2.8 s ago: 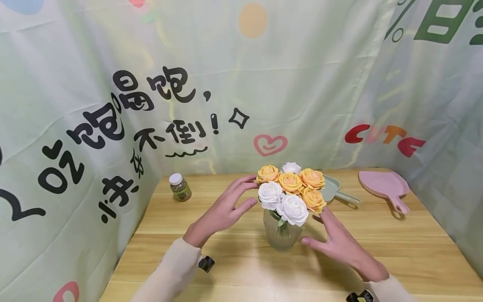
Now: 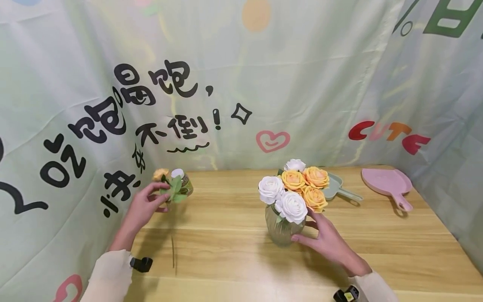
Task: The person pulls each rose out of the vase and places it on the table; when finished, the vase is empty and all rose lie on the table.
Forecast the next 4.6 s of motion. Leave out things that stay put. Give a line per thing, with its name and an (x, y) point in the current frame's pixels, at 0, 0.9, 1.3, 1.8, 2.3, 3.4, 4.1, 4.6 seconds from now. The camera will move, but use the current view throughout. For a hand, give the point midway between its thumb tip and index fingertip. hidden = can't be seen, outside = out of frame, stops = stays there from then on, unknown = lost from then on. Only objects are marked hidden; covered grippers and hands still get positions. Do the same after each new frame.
orange rose: (161, 175) (161, 207) stops
white rose: (271, 189) (271, 189) (271, 189) (271, 189) (271, 189) (255, 163) (195, 125) (174, 140)
left hand: (173, 191) (169, 221) (166, 217) (201, 197) (257, 204) (269, 187) (222, 149) (191, 160)

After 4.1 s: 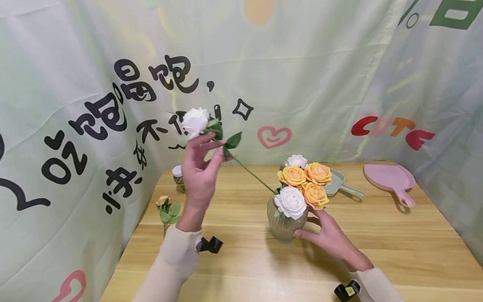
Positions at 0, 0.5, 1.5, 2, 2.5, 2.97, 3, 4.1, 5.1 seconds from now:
white rose: (196, 122) (175, 136) (195, 199) stops
white rose: (290, 202) (290, 202) (290, 202) (290, 202) (290, 202) (290, 202) (290, 202) (295, 201) (186, 128)
left hand: (223, 145) (192, 156) (194, 213) (187, 210) (195, 217) (200, 200) (203, 199) (289, 218) (203, 151)

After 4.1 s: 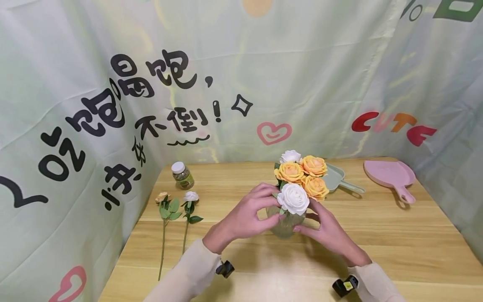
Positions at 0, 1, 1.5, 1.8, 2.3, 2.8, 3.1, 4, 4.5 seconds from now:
white rose: (293, 198) (181, 125) (207, 165) (216, 187) stops
left hand: (287, 214) (200, 148) (215, 183) (219, 202) (220, 206) (226, 198) (257, 199) (292, 194) (283, 186)

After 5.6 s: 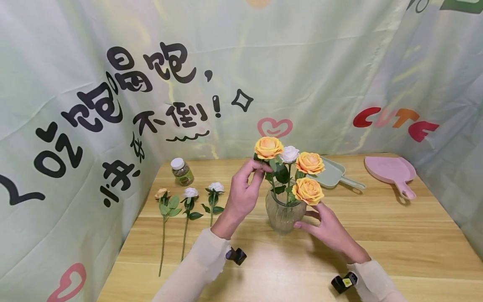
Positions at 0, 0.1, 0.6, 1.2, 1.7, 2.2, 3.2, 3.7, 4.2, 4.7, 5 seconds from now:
orange rose: (269, 148) (266, 147) (211, 111) (231, 153) (242, 188) stops
orange rose: (308, 191) (308, 191) (308, 191) (308, 191) (308, 191) (308, 191) (308, 191) (308, 191) (298, 172) (291, 163) (303, 142)
left hand: (269, 170) (270, 169) (236, 139) (238, 175) (249, 205) (249, 197) (273, 190) (271, 200) (274, 205) stops

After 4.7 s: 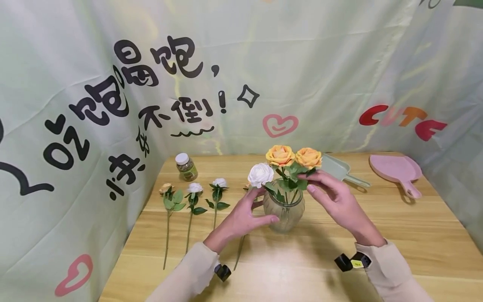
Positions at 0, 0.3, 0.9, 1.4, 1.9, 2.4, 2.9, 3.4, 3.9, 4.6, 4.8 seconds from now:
orange rose: (308, 158) (324, 135) (434, 103) (359, 166) (323, 187) (317, 190) (338, 199) stops
orange rose: (280, 155) (280, 155) (280, 155) (280, 155) (280, 155) (280, 155) (280, 155) (280, 155) (282, 161) (347, 97) (400, 73)
right hand: (309, 184) (321, 168) (399, 136) (356, 192) (325, 210) (321, 208) (330, 190) (302, 178) (290, 182) (335, 135) (370, 115)

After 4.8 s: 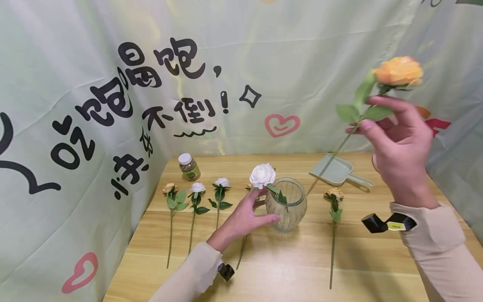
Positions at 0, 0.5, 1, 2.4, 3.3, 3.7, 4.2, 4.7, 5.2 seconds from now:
orange rose: (398, 72) (434, 101) (387, 165) (374, 199) stops
white rose: (263, 175) (263, 175) (263, 175) (263, 175) (263, 175) (263, 173) (269, 174) (283, 149) (340, 98)
right hand: (371, 114) (413, 136) (385, 190) (384, 212) (315, 182) (284, 195) (283, 194) (290, 177) (330, 136)

